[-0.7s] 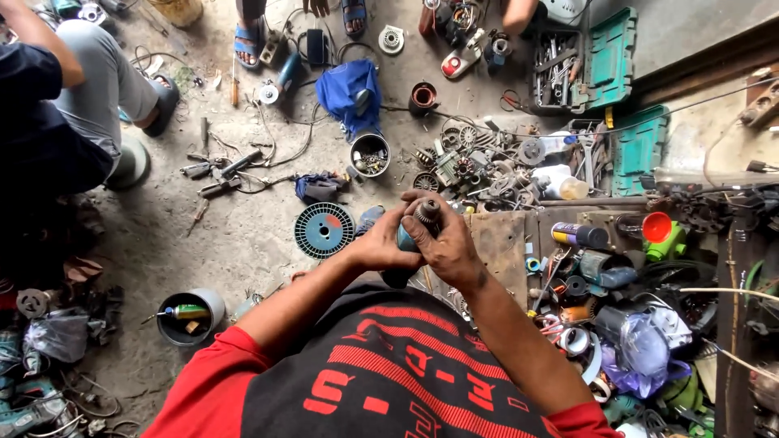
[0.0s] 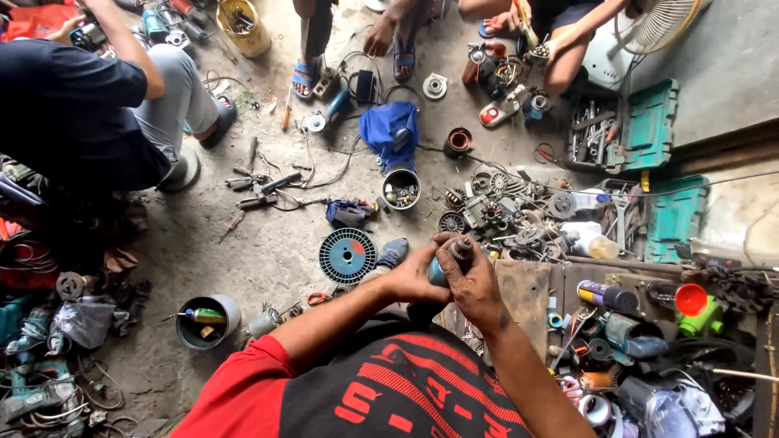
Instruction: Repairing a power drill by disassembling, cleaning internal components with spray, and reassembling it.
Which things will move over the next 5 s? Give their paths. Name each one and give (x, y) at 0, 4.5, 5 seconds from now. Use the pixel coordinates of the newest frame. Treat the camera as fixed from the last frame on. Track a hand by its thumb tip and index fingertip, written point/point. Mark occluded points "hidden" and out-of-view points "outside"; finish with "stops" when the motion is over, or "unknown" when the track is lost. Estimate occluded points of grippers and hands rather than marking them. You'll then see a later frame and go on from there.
teal power drill: (441, 273) (380, 246) (383, 252)
left hand: (458, 300)/(458, 267) (362, 196)/(369, 208) (372, 203)/(375, 216)

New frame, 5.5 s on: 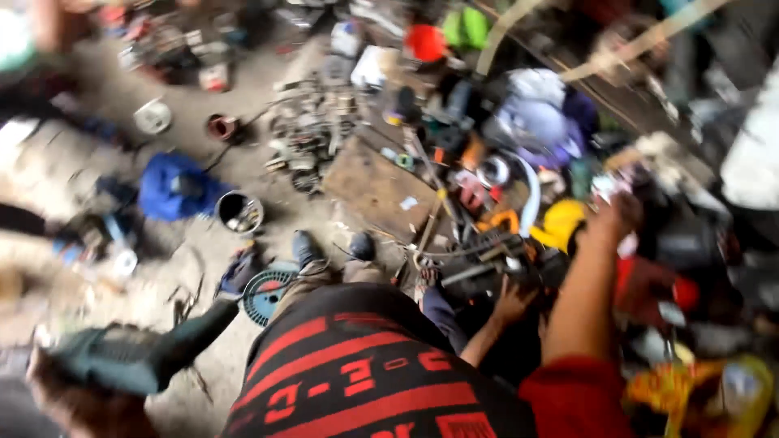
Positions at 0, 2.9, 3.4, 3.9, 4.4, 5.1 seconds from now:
teal power drill: (122, 356) (161, 307) (173, 282) (70, 291) (66, 278) (67, 274)
white electrical plug: (609, 189) (445, 221) (139, 202) (33, 219) (26, 202) (34, 196)
left hand: (55, 323)/(95, 304) (127, 276)/(137, 264) (172, 251)/(183, 227) (49, 264)/(91, 238) (64, 250)/(92, 234) (69, 252)/(90, 232)
right hand: (581, 201)/(598, 188) (439, 233)/(440, 204) (151, 221)/(156, 222) (53, 230)/(46, 230) (32, 221)/(47, 219) (47, 221)/(56, 216)

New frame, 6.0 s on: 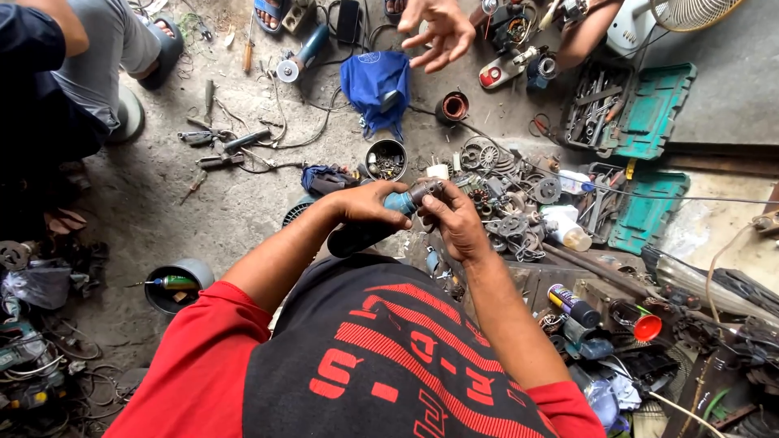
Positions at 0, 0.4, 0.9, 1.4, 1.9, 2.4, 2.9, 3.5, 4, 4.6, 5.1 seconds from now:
teal power drill: (379, 221) (376, 219) (365, 211) (327, 206) (328, 191) (329, 192) (353, 164) (425, 105) (454, 64) (430, 97) (421, 113)
red spray can with straw: (482, 12) (482, 12) (482, 12) (482, 12) (482, 12) (482, 12) (482, 12) (482, 12) (498, 44) (531, 104) (533, 139)
white electrical plug: (437, 173) (435, 172) (455, 158) (492, 87) (390, 97) hidden hidden hidden hidden (422, 59) (410, 75)
left hand: (410, 229)/(411, 209) (407, 231)/(410, 210) (395, 222)/(393, 203) (356, 201)/(352, 184) (351, 174)/(352, 144) (321, 155)/(344, 157) (328, 129)/(359, 134) (415, 79)/(427, 98) (453, 41)/(456, 53) (456, 96)/(420, 73) (448, 107)/(406, 84)
right hand: (424, 198)/(423, 184) (422, 197)/(420, 181) (436, 179)/(439, 161) (485, 99)/(502, 73) (369, 106)/(388, 86) (366, 143)/(358, 132) (436, 111)/(423, 106) (528, 40)/(538, 29) (500, 13)/(520, 6) (539, 70)/outside (515, 123)/(538, 41)

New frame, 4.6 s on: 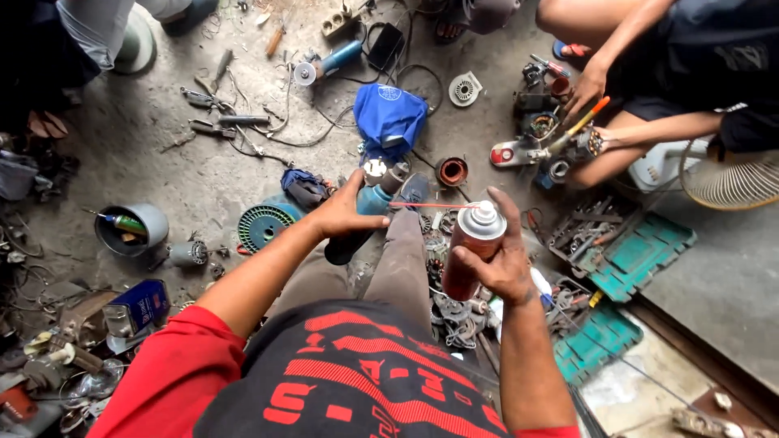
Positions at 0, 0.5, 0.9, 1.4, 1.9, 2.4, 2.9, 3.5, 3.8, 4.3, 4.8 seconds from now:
teal power drill: (368, 209) (344, 228) (331, 226) (332, 230) (344, 234) (352, 238) (338, 237) (332, 239) (307, 228) (344, 236) (369, 268)
red spray can with straw: (472, 249) (436, 301) (409, 304) (407, 297) (415, 294) (417, 296) (419, 293) (419, 296) (442, 330) (435, 426) (423, 407)
white electrical plug: (375, 169) (347, 188) (333, 189) (333, 197) (348, 206) (356, 212) (349, 203) (348, 201) (320, 182) (357, 210) (398, 240)
left hand: (388, 223)/(373, 177) (367, 238)/(346, 190) (351, 241)/(330, 198) (347, 247)/(329, 202) (353, 252)/(340, 208) (356, 254)/(348, 209) (352, 256)/(348, 213) (351, 257)/(355, 208) (344, 244)/(333, 211) (366, 242)/(364, 212) (380, 291)/(380, 247)
right hand: (458, 251)/(498, 190) (400, 303)/(440, 248) (369, 296)/(386, 255) (366, 289)/(379, 250) (378, 296)/(385, 251) (381, 299)/(388, 253) (383, 293)/(395, 250) (385, 296)/(401, 255) (428, 342)/(484, 312) (439, 429)/outside outside

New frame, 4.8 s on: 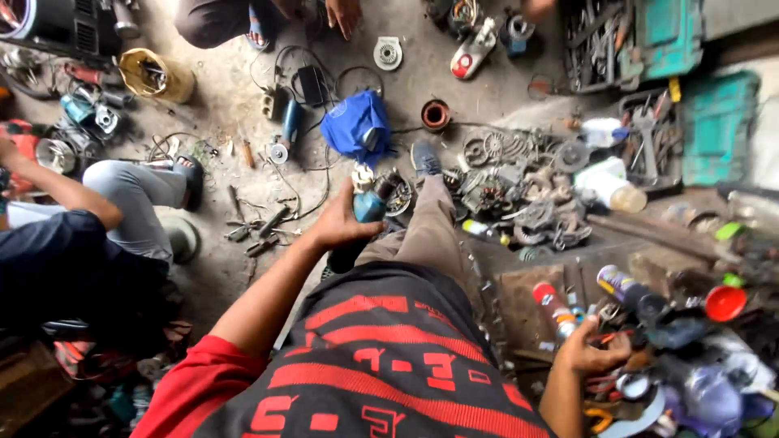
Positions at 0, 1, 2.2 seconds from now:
teal power drill: (363, 217) (321, 227) (315, 224)
white electrical plug: (363, 178) (319, 199) (317, 196)
left hand: (383, 225)/(359, 196) (333, 251)/(315, 209) (331, 251)/(314, 208)
right hand: (596, 320)/(619, 335) (336, 197)/(358, 215) (330, 222)/(319, 193)

